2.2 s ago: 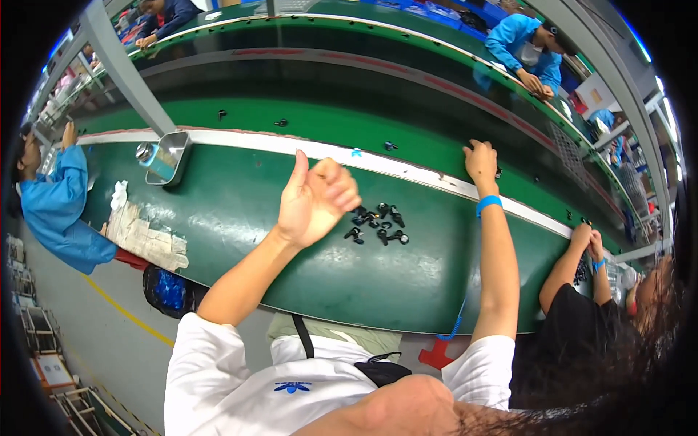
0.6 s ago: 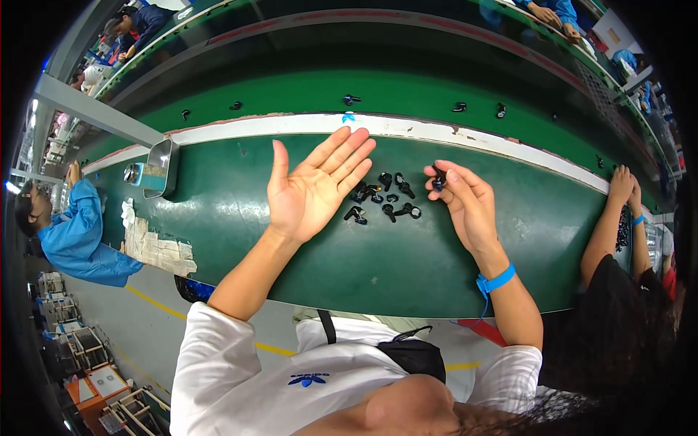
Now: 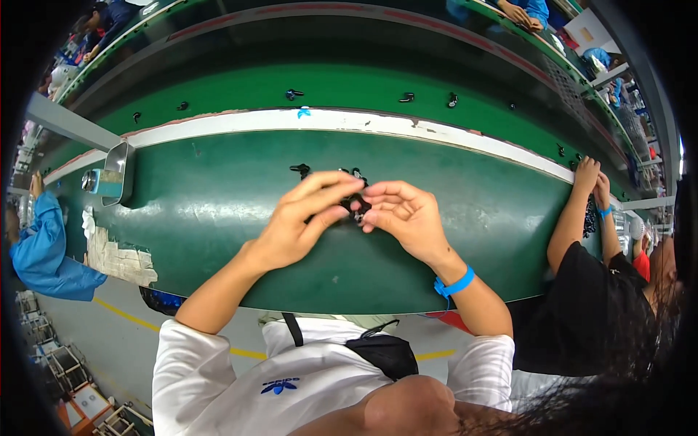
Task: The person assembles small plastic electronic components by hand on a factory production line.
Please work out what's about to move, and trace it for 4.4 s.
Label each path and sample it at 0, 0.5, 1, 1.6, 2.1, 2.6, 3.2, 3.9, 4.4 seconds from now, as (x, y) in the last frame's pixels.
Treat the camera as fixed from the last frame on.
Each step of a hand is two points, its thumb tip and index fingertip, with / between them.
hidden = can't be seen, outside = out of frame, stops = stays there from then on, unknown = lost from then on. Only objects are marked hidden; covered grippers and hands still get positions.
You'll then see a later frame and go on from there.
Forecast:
black earbud: (359, 206) (347, 212) (352, 235) (355, 247) (355, 248) (344, 220) (351, 231) (354, 235) (352, 240)
left hand: (337, 207)/(354, 185) (337, 220)/(337, 201) (340, 237)/(346, 217) (346, 248)/(351, 233) (347, 252)/(350, 237) (340, 237)/(331, 204) (346, 248)/(340, 221) (347, 245)/(341, 234) (344, 241)/(342, 239)
right hand: (369, 210)/(363, 188) (363, 219)/(362, 196) (365, 235)/(364, 227) (361, 249)/(365, 238) (359, 243)/(375, 230) (361, 230)/(361, 210) (360, 232)/(361, 216) (362, 233)/(359, 222) (356, 243)/(359, 229)

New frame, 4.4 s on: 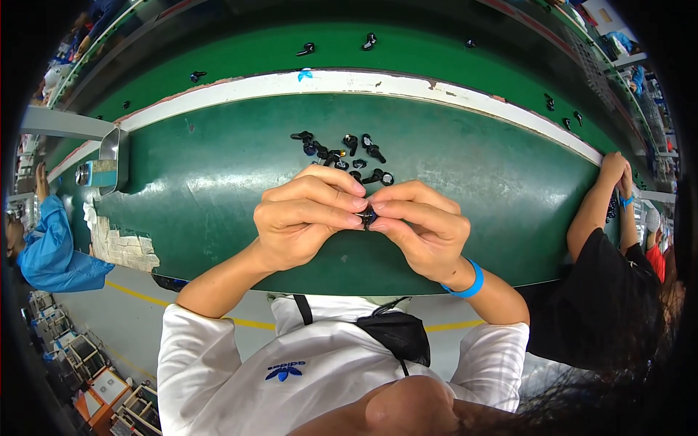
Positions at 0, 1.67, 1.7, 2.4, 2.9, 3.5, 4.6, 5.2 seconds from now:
black earbud: (368, 216) (365, 217) (368, 219) (361, 211) (385, 64) (413, 14) stops
black earbud: (369, 41) (369, 41) (369, 41) (369, 41) (369, 41) (282, 38) (344, 170) (407, 213)
left hand: (358, 221)/(356, 220) (358, 229)/(358, 220) (358, 229)/(358, 221) (349, 209)/(353, 211) (325, 55)/(344, 43) (268, 48)/(287, 33) (295, 137)/(301, 121) (344, 196)/(350, 177)
right hand: (372, 223)/(375, 208) (371, 229)/(370, 214) (372, 229)/(371, 215) (373, 214)/(367, 206) (378, 192)/(367, 185) (376, 184)/(365, 175) (376, 61)/(369, 49) (384, 194)/(381, 177)

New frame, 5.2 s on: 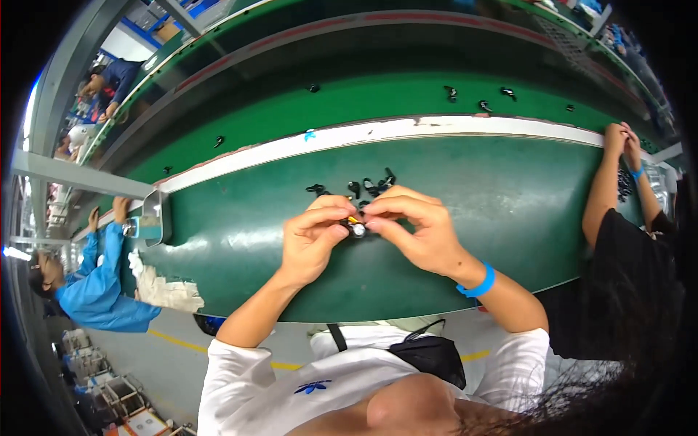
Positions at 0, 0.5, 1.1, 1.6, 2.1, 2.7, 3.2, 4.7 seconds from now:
black earbud: (356, 227) (359, 234) (357, 239) (357, 237) (350, 228) (355, 238) (360, 242) (344, 237)
left hand: (343, 232)/(343, 215) (343, 242)/(348, 228) (346, 244)/(353, 231) (346, 247)/(343, 234) (343, 247)/(338, 231) (345, 245)/(347, 233) (351, 255)/(351, 246) (348, 257)/(333, 250)
right hand: (373, 224)/(366, 211) (368, 239)/(366, 232) (368, 244)/(370, 237) (364, 239)/(369, 223) (364, 244)/(358, 228) (367, 246)/(366, 238) (362, 249)/(374, 235) (359, 254)/(356, 242)

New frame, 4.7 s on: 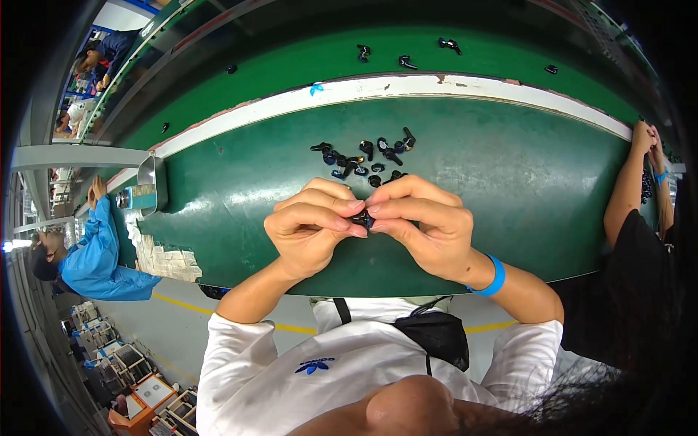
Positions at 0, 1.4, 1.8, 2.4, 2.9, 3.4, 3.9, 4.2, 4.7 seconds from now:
black earbud: (363, 219) (359, 228) (358, 221) (263, 89) (252, 44) stops
black earbud: (363, 52) (363, 52) (363, 52) (363, 52) (314, 81) (378, 206) (379, 215) (377, 220) (377, 222)
left hand: (362, 228)/(346, 220) (358, 237)/(347, 249) (356, 235)/(345, 246) (281, 93)/(283, 76) (304, 94)/(302, 76) (367, 208)/(367, 187) (377, 230)/(371, 216) (378, 235)/(370, 226) (373, 231)/(369, 231)
right hand: (375, 227)/(373, 213) (379, 242)/(377, 226) (376, 239)/(378, 230) (391, 182)/(378, 162) (403, 169)/(393, 155) (388, 213)/(389, 195) (387, 229)/(389, 213) (388, 231)/(388, 219) (386, 234)/(389, 221)

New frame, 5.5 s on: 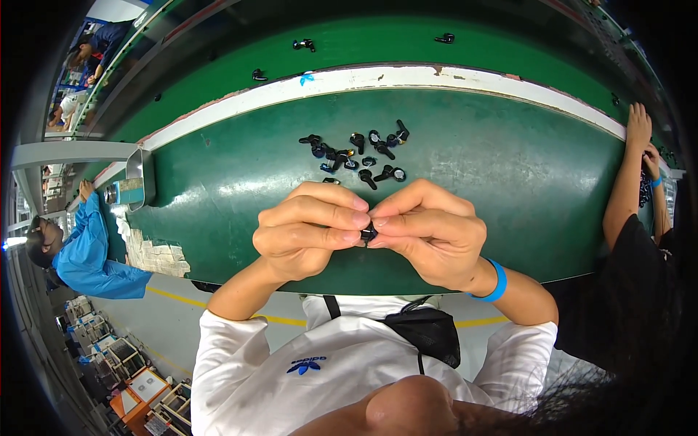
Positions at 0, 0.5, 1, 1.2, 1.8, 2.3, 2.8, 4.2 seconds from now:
black earbud: (369, 232) (363, 180) (257, 145) (223, 136) (154, 122) stops
black earbud: (258, 75) (258, 75) (276, 55) (282, 50) (354, 167) (368, 184) (372, 192) (362, 226)
left hand: (357, 230)/(354, 239) (349, 176)/(351, 156) (278, 50)/(290, 34) (276, 56)/(284, 46) (333, 173)/(339, 157) (358, 200)/(357, 172) (360, 205)/(361, 182) (359, 230)/(348, 236)
right hand: (374, 240)/(378, 224) (379, 192)/(372, 181) (380, 181)/(367, 176) (382, 178)/(369, 172) (391, 166)/(380, 146) (386, 188)/(376, 169) (386, 199)/(380, 179) (375, 229)/(373, 218)

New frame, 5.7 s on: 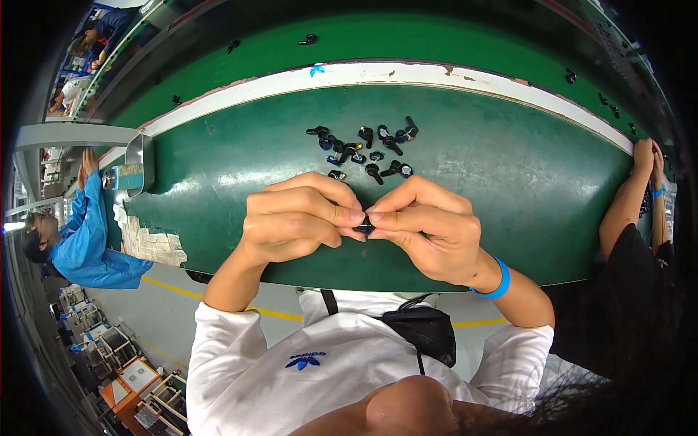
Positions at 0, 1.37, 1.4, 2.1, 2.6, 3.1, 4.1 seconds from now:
black earbud: (364, 226) (368, 231) (365, 230) (271, 27) stops
black earbud: (318, 132) (318, 132) (318, 132) (323, 134) (380, 159) (377, 173) (383, 181)
left hand: (341, 228)/(338, 234) (347, 218)/(342, 225) (353, 208)/(346, 213) (316, 121)/(327, 108) (360, 166)/(371, 148) (361, 179)/(364, 161) (366, 190)/(367, 183)
right hand: (375, 229)/(377, 220) (382, 223)/(380, 214) (385, 212)/(380, 202) (392, 173)/(381, 166) (397, 175)/(392, 151) (387, 197)/(397, 176) (395, 188)/(388, 171)

